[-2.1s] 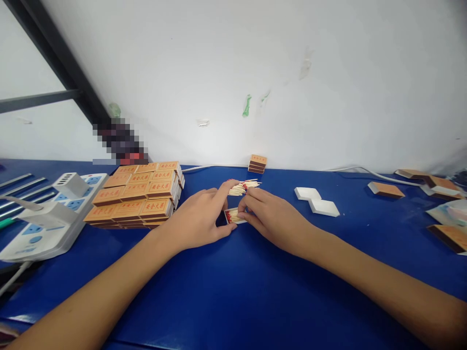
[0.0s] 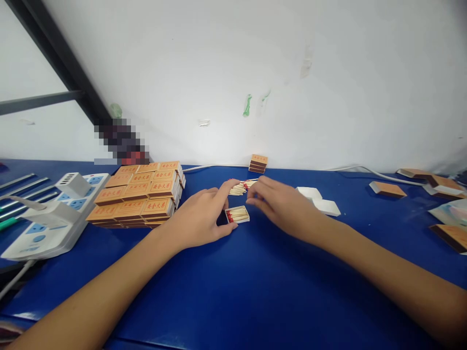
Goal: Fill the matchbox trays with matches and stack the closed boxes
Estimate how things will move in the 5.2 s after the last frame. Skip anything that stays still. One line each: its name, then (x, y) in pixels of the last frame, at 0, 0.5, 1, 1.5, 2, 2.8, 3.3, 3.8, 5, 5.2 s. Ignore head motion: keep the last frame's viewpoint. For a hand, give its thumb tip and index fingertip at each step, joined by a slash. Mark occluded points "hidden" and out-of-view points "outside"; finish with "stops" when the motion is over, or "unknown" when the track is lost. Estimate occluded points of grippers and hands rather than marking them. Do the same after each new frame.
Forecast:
red-tipped match: hidden hidden hidden hidden hidden hidden (253, 191) (237, 208) hidden hidden
right hand: (252, 199)/(251, 201) (260, 191)/(259, 192) (255, 194)/(257, 197) (255, 196)/(259, 200) (258, 196)/(260, 199) (256, 192)/(255, 192) (260, 190)/(259, 193) (250, 206)/(249, 212) (260, 191)/(261, 194) (258, 192)/(260, 195)

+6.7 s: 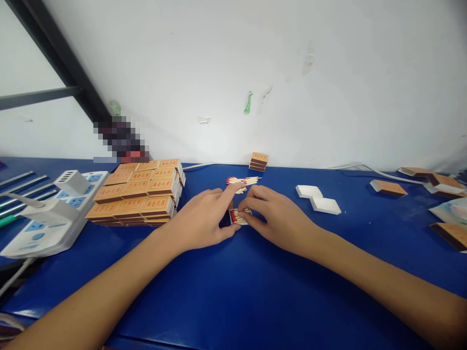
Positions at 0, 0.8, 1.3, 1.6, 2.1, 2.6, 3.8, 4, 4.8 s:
white matchbox tray filled with matches: (239, 217) (239, 217) (241, 216) (241, 216) (242, 216) (241, 217) (248, 211) (249, 213) (253, 217)
orange matchbox sleeve: (259, 157) (259, 157) (259, 157) (259, 157) (259, 157) (259, 157) (276, 212) (277, 213) (275, 217)
left hand: (237, 225)/(246, 186) (237, 225)/(246, 188) (237, 225)/(246, 194) (238, 224)/(236, 216) (239, 225)/(235, 218) (238, 225)/(234, 217) (244, 222)/(241, 212) (245, 224)/(243, 212) (248, 230)/(249, 214)
right hand: (244, 212)/(242, 216) (246, 213)/(250, 215) (249, 209)/(249, 213) (249, 208)/(250, 210) (249, 207)/(251, 211) (248, 202)/(250, 205) (281, 221)/(274, 206) (281, 224)/(274, 208) (279, 229)/(273, 211)

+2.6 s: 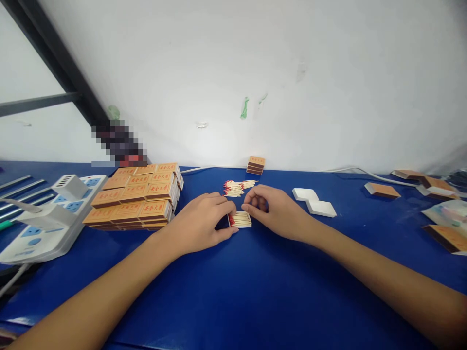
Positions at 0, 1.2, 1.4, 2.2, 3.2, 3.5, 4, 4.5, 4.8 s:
white matchbox tray filled with matches: (239, 220) (245, 214) (246, 216) (250, 220) (246, 221) (116, 213) (92, 214) (96, 211) (96, 211)
orange matchbox sleeve: (257, 160) (273, 215) (274, 215) (272, 220) (249, 221) (116, 213) (92, 213) (95, 210) (95, 210)
left hand: (236, 228)/(232, 220) (242, 225)/(239, 215) (243, 226)/(241, 215) (246, 233)/(246, 217) (243, 231)/(243, 216) (152, 215)/(148, 199) (71, 222)/(73, 212) (79, 196)/(69, 181) (226, 193)/(223, 188)
right hand: (246, 205)/(248, 208) (278, 224)/(272, 208) (279, 226)/(271, 211) (276, 232)/(270, 214) (278, 235)/(269, 212) (290, 216)/(279, 208) (285, 218)/(278, 216) (295, 208)/(289, 212) (334, 183)/(332, 186)

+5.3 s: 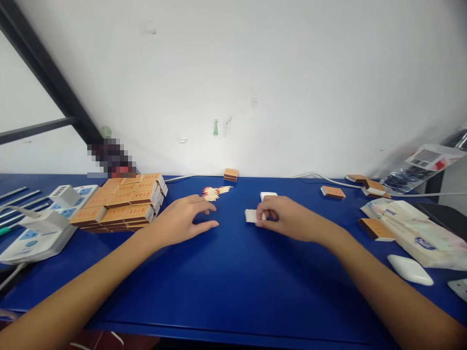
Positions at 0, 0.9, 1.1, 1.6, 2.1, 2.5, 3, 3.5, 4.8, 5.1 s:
white matchbox tray: (253, 216) (221, 223) (222, 227) (221, 226) (220, 225) (219, 223) stops
small bunch of red-tipped matches: (224, 190) (230, 200) stops
red-tipped match: hidden hidden (232, 211) (232, 211) (231, 212) (223, 216) (220, 228) (220, 228) hidden hidden
left hand: (217, 224)/(215, 214) (217, 233)/(218, 222) (218, 236)/(219, 225) (217, 235)/(218, 224) (216, 234)/(217, 223) (215, 231)/(215, 220) stops
right hand: (259, 221)/(260, 224) (232, 201)/(234, 200) (245, 202)/(246, 201) (244, 200)/(247, 204) (236, 211)/(239, 215) (231, 213)/(233, 218) (239, 206)/(239, 208) (239, 206)/(239, 208) (237, 207)/(238, 211) (240, 207)/(240, 213)

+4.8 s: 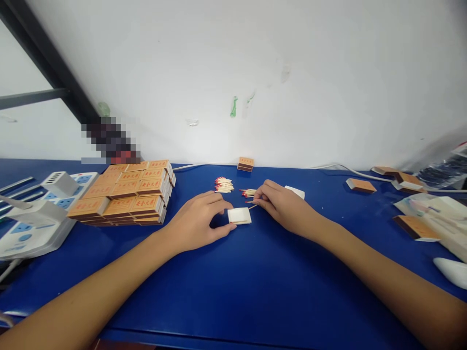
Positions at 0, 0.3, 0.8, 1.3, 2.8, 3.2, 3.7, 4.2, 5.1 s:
right hand: (257, 198)/(258, 203) (261, 199)/(260, 206) (259, 205)/(261, 210) (257, 203)/(257, 211) (258, 196)/(257, 198) (260, 197)/(259, 201) (254, 201)/(253, 204) (259, 197)/(261, 201) (256, 196)/(250, 197)

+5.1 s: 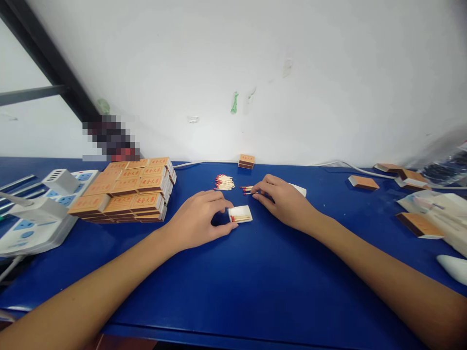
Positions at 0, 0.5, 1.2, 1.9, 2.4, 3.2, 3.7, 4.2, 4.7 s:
red-tipped match: hidden hidden hidden hidden (249, 191) (248, 193) (237, 211) hidden hidden
right hand: (256, 194)/(250, 194) (255, 193)/(249, 191) (255, 193)/(256, 197) (253, 196)/(250, 197) (255, 192)/(248, 188) (253, 190)/(254, 194) (244, 206)/(243, 208) (254, 187)/(250, 186) (256, 188)/(255, 191)

